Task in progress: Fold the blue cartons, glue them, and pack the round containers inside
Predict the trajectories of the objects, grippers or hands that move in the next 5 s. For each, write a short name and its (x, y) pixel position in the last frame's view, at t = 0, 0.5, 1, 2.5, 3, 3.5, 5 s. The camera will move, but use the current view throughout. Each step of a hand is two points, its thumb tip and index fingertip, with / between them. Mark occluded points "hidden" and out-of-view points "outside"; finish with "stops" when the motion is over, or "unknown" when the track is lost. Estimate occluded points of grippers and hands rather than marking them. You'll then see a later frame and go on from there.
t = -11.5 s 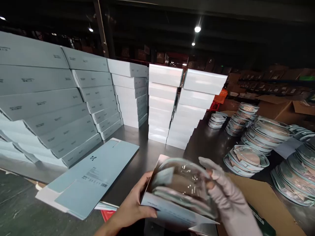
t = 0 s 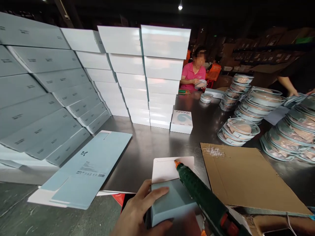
light blue carton: (172, 197) (168, 203) (172, 204) (172, 181) (173, 177) (175, 174) (165, 167)
left hand: (161, 219)/(170, 190) (150, 214)/(154, 188) (159, 219)/(159, 195) (154, 197)/(153, 164) unknown

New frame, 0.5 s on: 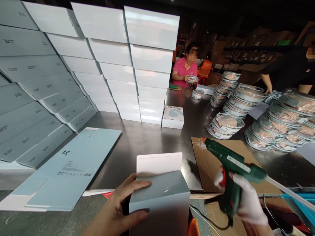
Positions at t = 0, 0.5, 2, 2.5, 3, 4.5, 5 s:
light blue carton: (159, 197) (162, 196) (163, 175) (164, 171) (166, 168) (156, 162) (161, 158)
left hand: (140, 208)/(145, 183) (150, 212)/(150, 190) (144, 192)/(144, 160) unknown
right hand: (229, 173)/(220, 175) (190, 212)/(192, 156) (214, 150)/(192, 143) (238, 112)/(239, 113) unknown

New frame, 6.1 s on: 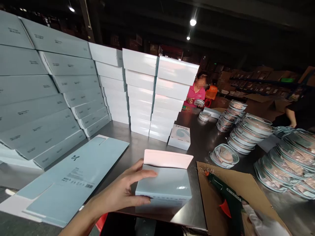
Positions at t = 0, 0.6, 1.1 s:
green hot glue gun: (219, 192) (230, 196) (230, 196)
light blue carton: (165, 184) (163, 185) (179, 193)
left hand: (148, 200)/(156, 177) (150, 193)/(158, 190) (147, 174)/(146, 162)

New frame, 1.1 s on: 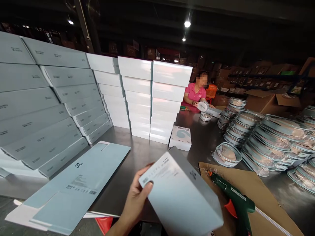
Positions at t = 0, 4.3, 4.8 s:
green hot glue gun: (235, 197) hidden (246, 210)
light blue carton: (181, 195) (183, 132) (183, 132)
light blue carton: (79, 182) (169, 216) (171, 226)
left hand: (148, 178)/(147, 166) (160, 235)/(166, 208) outside/(154, 211)

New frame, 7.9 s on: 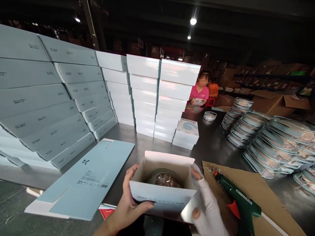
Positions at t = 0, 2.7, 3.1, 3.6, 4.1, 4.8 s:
light blue carton: (163, 190) (170, 182) (170, 180) (167, 181) (210, 162) (191, 122)
light blue carton: (89, 178) (89, 178) (89, 178) (89, 178) (89, 178) (98, 172)
left hand: (150, 199)/(143, 167) (155, 196)/(162, 175) (158, 194)/(160, 175) (157, 191)/(163, 187) (150, 172)/(148, 157) (99, 156)/(81, 164)
right hand: (195, 203)/(190, 172) (245, 194)/(244, 205) (191, 193)/(198, 157) (186, 198)/(177, 186) (208, 181)/(211, 163) (194, 153)/(194, 142)

